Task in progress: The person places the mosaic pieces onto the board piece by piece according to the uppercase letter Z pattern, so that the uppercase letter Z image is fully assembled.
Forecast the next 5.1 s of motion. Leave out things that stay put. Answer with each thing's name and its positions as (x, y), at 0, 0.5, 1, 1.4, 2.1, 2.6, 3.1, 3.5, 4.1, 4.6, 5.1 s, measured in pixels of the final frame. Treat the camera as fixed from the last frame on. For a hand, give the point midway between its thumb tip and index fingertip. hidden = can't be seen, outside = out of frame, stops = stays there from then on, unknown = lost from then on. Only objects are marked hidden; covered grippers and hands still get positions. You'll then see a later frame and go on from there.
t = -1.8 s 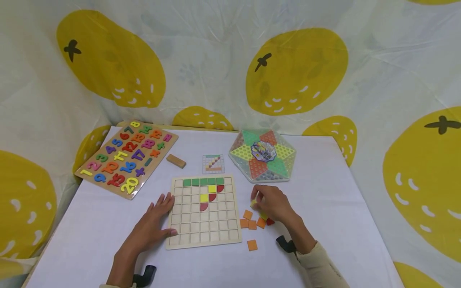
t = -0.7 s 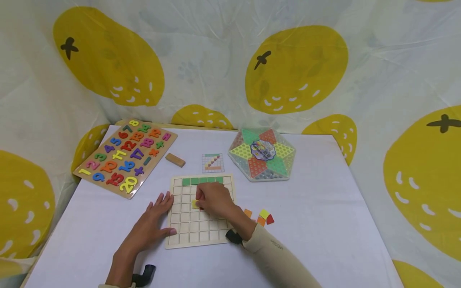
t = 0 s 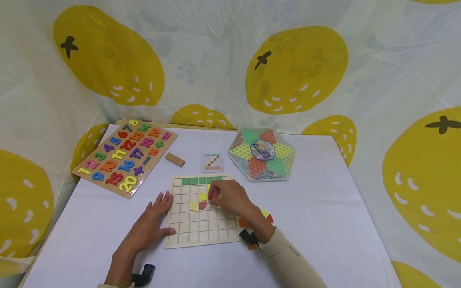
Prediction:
red quarter-circle tile: (269, 219) (269, 219) (269, 219) (267, 216) (239, 213) (205, 214) (193, 216) stops
yellow square tile: (265, 214) (265, 214) (265, 214) (265, 214) (265, 214) (265, 214) (265, 214) (265, 214) (262, 211) (260, 210) (256, 210)
right hand: (214, 201) (252, 206) (275, 221) (274, 221) (244, 213) (209, 213) (197, 215) (201, 211) (250, 205) (265, 213) (262, 212)

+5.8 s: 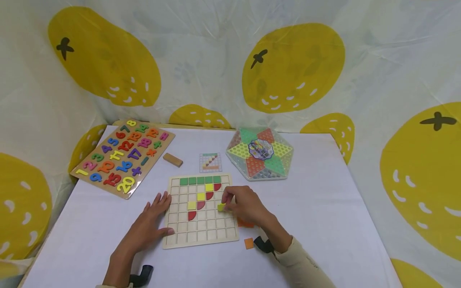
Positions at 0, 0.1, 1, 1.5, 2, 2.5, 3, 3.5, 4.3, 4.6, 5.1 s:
yellow square tile: (222, 207) (212, 211) (181, 217) stops
orange square tile: (244, 213) (244, 213) (244, 213) (244, 213) (243, 213) (243, 213) (227, 209) (196, 219) (181, 227) stops
right hand: (228, 208) (217, 211) (188, 215) (200, 214) (238, 209) (245, 215) (229, 210) (201, 220) (186, 226) (188, 225) (223, 218)

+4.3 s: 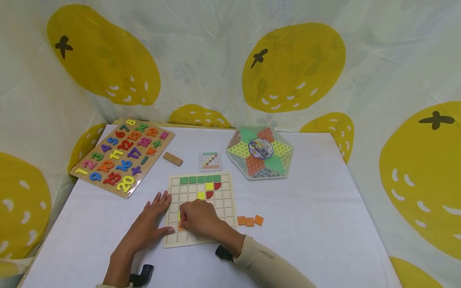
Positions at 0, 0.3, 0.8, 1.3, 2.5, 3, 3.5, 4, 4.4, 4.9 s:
orange square tile: (241, 221) (241, 221) (242, 221) (242, 220) (207, 221) (197, 222) (191, 225) stops
right hand: (186, 225) (188, 225) (223, 217) (247, 222) (211, 221) (200, 223) (196, 225) (210, 222) (243, 232) (251, 242)

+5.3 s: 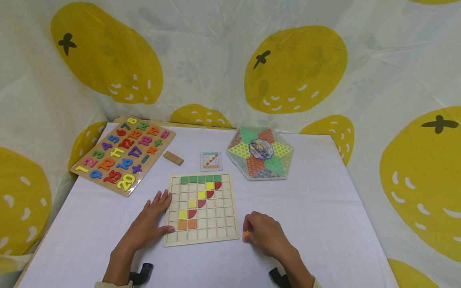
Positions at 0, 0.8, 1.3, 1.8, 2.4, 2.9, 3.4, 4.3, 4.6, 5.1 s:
orange square tile: (246, 234) (244, 234) (210, 222) (202, 223) stops
orange square tile: (250, 222) (250, 222) (250, 222) (250, 222) (250, 221) (249, 221) (230, 216) (212, 223) stops
right hand: (250, 238) (246, 237) (214, 222) (206, 223) (239, 220) (253, 225) (234, 217) (217, 223) (233, 217) (261, 225)

